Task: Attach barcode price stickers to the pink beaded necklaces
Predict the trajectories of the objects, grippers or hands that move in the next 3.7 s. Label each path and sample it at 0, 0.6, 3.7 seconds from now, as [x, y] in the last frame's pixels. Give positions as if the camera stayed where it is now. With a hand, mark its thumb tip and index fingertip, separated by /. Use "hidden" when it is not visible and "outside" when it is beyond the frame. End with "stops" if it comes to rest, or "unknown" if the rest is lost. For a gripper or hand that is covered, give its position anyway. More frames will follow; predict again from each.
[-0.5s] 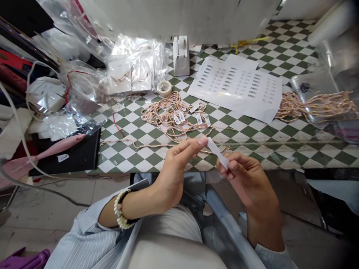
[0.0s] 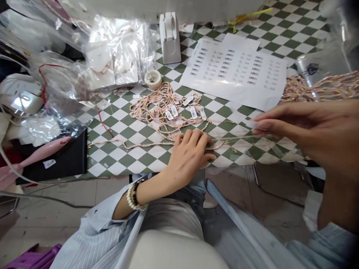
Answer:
white barcode price sticker: [252, 124] [203, 129] [180, 147]
pink and gold beaded necklace: [157, 144] [151, 143] [173, 146]
left hand: [215, 152]/[208, 145] [181, 153]/[198, 149] [174, 141]/[176, 143]
right hand: [254, 122]/[258, 118] [209, 126]/[207, 116] [186, 142]/[184, 147]

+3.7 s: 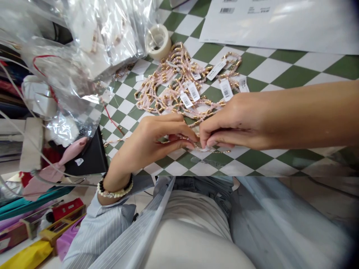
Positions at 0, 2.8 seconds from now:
white barcode price sticker: [204, 148] [187, 126]
pink and gold beaded necklace: [194, 145] [166, 156]
left hand: [195, 142]/[199, 146] [166, 160]/[166, 163]
right hand: [214, 140]/[210, 148] [195, 111]/[188, 112]

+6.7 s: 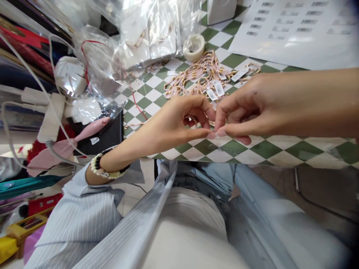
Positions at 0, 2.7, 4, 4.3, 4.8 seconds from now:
white barcode price sticker: [214, 134] [198, 116] [203, 114] stops
pink and gold beaded necklace: [210, 131] [189, 121] [196, 123] stops
left hand: [220, 137]/[216, 128] [202, 119]/[199, 111] [203, 115]/[201, 115] stops
right hand: [218, 133]/[230, 131] [199, 132]/[213, 111] [198, 123]/[235, 116] [197, 124]/[233, 114] [199, 127]/[232, 113]

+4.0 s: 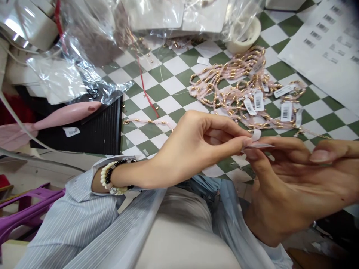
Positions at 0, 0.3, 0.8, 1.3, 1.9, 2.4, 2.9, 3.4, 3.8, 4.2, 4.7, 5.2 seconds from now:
white barcode price sticker: [257, 141] [256, 142] [256, 143] [254, 143] [252, 142] [253, 142] [254, 141] [257, 140] [257, 139] [251, 135] [249, 134] [245, 142]
pink and gold beaded necklace: [241, 148] [241, 149] [241, 151] [239, 151] [238, 151] [239, 152] [238, 151] [242, 143] [242, 142] [239, 141] [238, 141] [237, 155]
left hand: [270, 150]/[257, 144] [269, 150]/[257, 144] [277, 150]/[259, 145] [279, 151]/[256, 147] [272, 151]/[255, 144] [278, 152]/[253, 144] [269, 152]/[256, 142] [260, 148]/[259, 131] [254, 156]/[257, 132] [254, 155]/[254, 125] [248, 141]/[249, 124] [247, 150]/[235, 127]
right hand: [241, 147]/[309, 161] [239, 148]/[309, 159] [238, 151]/[310, 158] [236, 152]/[297, 160] [238, 152]/[296, 157] [239, 152]/[299, 161] [239, 152]/[297, 161] [242, 149]/[296, 159] [243, 151]/[296, 160] [241, 149]/[294, 158] [237, 146]/[272, 162] [269, 159]/[293, 150]

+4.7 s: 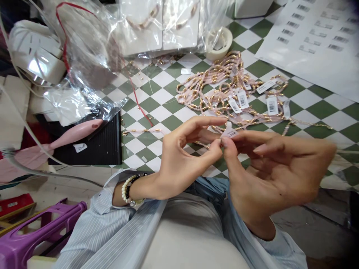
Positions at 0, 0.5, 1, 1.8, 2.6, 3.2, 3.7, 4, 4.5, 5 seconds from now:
white barcode price sticker: [229, 132] [227, 140] [232, 144] [229, 153] [221, 148] [219, 144] [168, 131] [167, 124] [206, 141] [235, 161]
pink and gold beaded necklace: [220, 139] [222, 152] [220, 156] [217, 164] [186, 126] [179, 132] [165, 155] [164, 146] [172, 138] [155, 134]
left hand: [229, 138]/[227, 123] [230, 146]/[217, 126] [240, 158]/[215, 128] [235, 161]/[214, 139] [223, 152]/[213, 157] [215, 153]/[210, 155] [187, 136]/[181, 154] [180, 127]/[176, 142] [185, 134]/[185, 142] [223, 165]/[224, 169]
right hand: [222, 143]/[250, 155] [251, 153]/[271, 142] [219, 150]/[224, 142] [273, 126]/[265, 128] [208, 155]/[215, 147] [187, 170]/[188, 158] [185, 173]/[198, 144] [193, 152]/[197, 137] [174, 150]/[178, 142] [210, 157]/[209, 148]

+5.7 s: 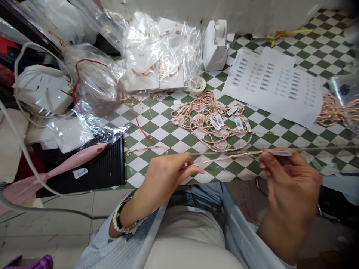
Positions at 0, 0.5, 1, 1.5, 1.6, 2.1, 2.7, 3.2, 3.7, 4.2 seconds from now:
white barcode price sticker: [280, 153] [293, 147] [283, 140] stops
pink and gold beaded necklace: [216, 159] [214, 151] [219, 153] [236, 153] [271, 156] [291, 155] [281, 160] [277, 157] [273, 150] [287, 166]
left hand: [204, 166]/[190, 171] [139, 163]/[150, 161] [196, 179]/[201, 179] [256, 164]/[275, 159] [271, 160]/[280, 152] [304, 154]/[293, 152] [304, 158]/[287, 156] [283, 166]/[280, 169] [307, 166]/[287, 169] [279, 149]/[279, 147]
right hand: [258, 151]/[268, 153] [285, 146]/[290, 149] [217, 189]/[222, 166] [257, 167]/[265, 157] [268, 163]/[275, 158] [289, 158]/[302, 154] [276, 162]/[289, 159] [277, 166]/[289, 162] [279, 168]/[286, 165] [290, 155]/[295, 149]

